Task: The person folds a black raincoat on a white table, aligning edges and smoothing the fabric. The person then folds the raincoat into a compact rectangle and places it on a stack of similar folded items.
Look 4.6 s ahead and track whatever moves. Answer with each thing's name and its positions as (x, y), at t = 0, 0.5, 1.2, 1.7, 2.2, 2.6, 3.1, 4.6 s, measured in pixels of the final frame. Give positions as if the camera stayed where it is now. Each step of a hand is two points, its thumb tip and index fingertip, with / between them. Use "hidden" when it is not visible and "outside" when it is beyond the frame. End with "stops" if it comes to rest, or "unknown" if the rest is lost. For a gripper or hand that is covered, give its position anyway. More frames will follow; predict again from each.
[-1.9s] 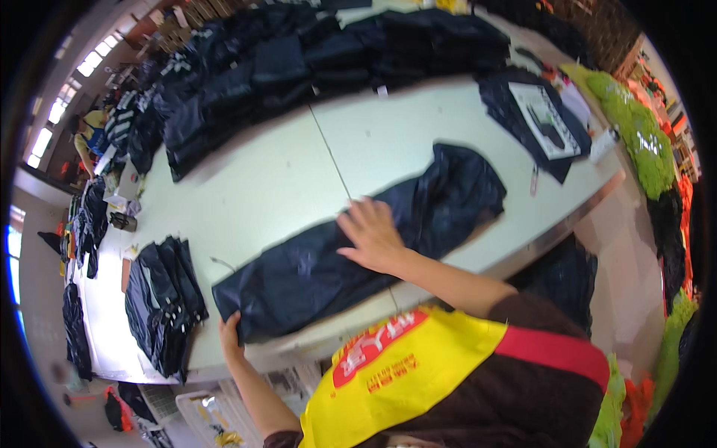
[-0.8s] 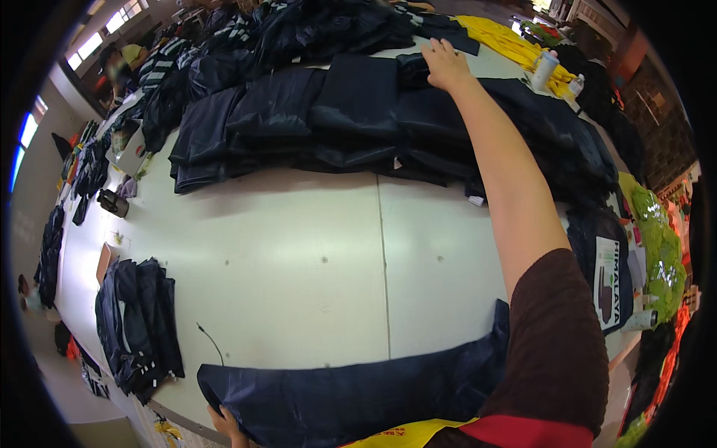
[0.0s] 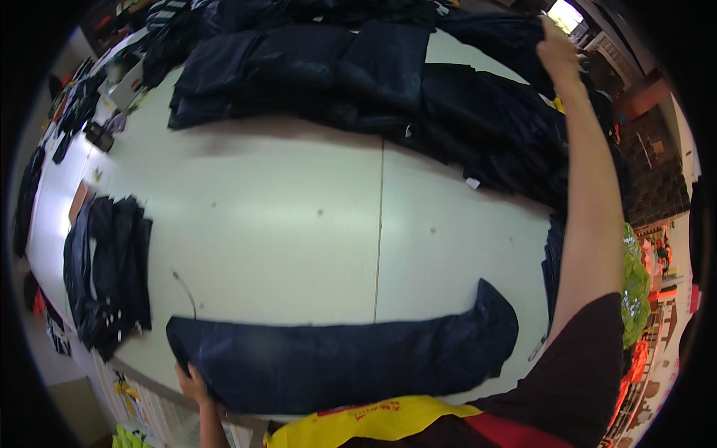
black raincoat jacket: (347, 361) (313, 348) (286, 353) outside (367, 364) (320, 418) (264, 352) (334, 379)
folded black rain pants: (504, 43) (261, 337) (405, 273) (417, 243) (416, 242) (424, 238) (402, 279) (402, 279)
left hand: (188, 365)/(176, 360) (186, 349)/(191, 347) (137, 346)/(135, 328) outside/(288, 416) (430, 373)/(428, 360) (186, 421)/(170, 384) (140, 352)/(134, 332) (254, 370)/(247, 361)
right hand: (547, 37)/(539, 14) (369, 355)/(367, 354) (474, 305)/(475, 295) (457, 284)/(452, 271) (446, 280)/(445, 262) (471, 260)/(462, 249) (257, 368)/(238, 347) (475, 249)/(487, 252)

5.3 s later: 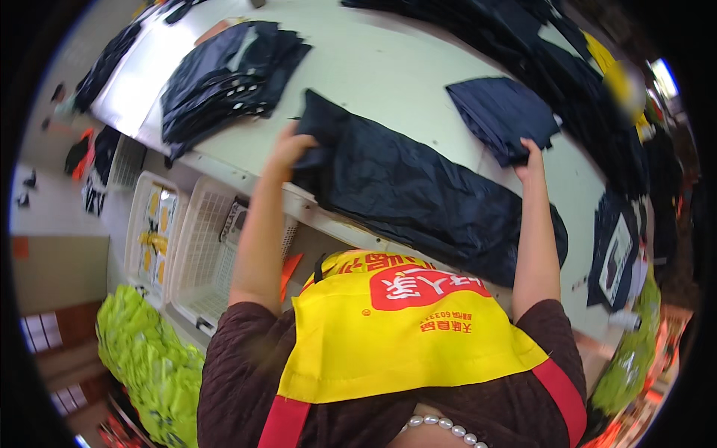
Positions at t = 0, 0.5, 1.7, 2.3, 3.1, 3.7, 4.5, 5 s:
black raincoat jacket: (414, 193) (365, 162) (437, 176) (467, 190) (454, 196) (445, 190) (474, 194) (493, 193)
folded black rain pants: (502, 115) (490, 164) (473, 205) hidden hidden hidden hidden hidden
left hand: (316, 146)/(316, 134) (249, 105)/(255, 90) (291, 72)/(303, 48) (544, 235)/(546, 216) (516, 262)/(524, 243) (424, 213)/(415, 179) (458, 219)/(486, 203) (494, 250)/(526, 204)
right hand: (521, 138)/(514, 135) (537, 211)/(528, 198) (508, 229)/(514, 218) (435, 228)/(448, 199) (521, 217)/(538, 216) (500, 216)/(484, 214) (552, 222)/(528, 217) (553, 220)/(556, 219)

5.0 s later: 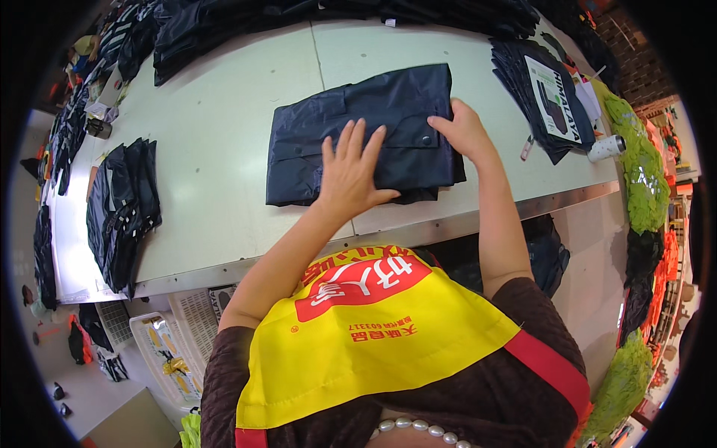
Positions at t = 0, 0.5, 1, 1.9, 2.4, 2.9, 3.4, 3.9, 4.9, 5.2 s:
black raincoat jacket: (364, 137) (258, 157) (276, 174) (326, 159) (368, 150) (368, 150) (368, 150) (384, 145) (295, 151) (294, 150)
folded black rain pants: hidden (331, 145) (331, 145) (331, 145) (387, 124) (271, 165) (285, 161) (291, 158) hidden hidden
left hand: (390, 190)/(379, 128) (160, 178)/(153, 172) (190, 228)/(192, 224) (277, 208)/(268, 193) (283, 211)/(273, 193) (291, 210)/(288, 190) (282, 232)/(280, 216) (280, 194)/(265, 165) (230, 149)/(219, 128) (231, 173)/(223, 161)
right hand: (428, 117)/(436, 112) (342, 122)/(360, 78) (383, 126)/(383, 98) (323, 215)/(304, 203) (409, 150)/(393, 129) (276, 206)/(260, 194) (272, 217)/(254, 190) (474, 141)/(477, 145) (301, 206)/(288, 197) (314, 208)/(299, 196)

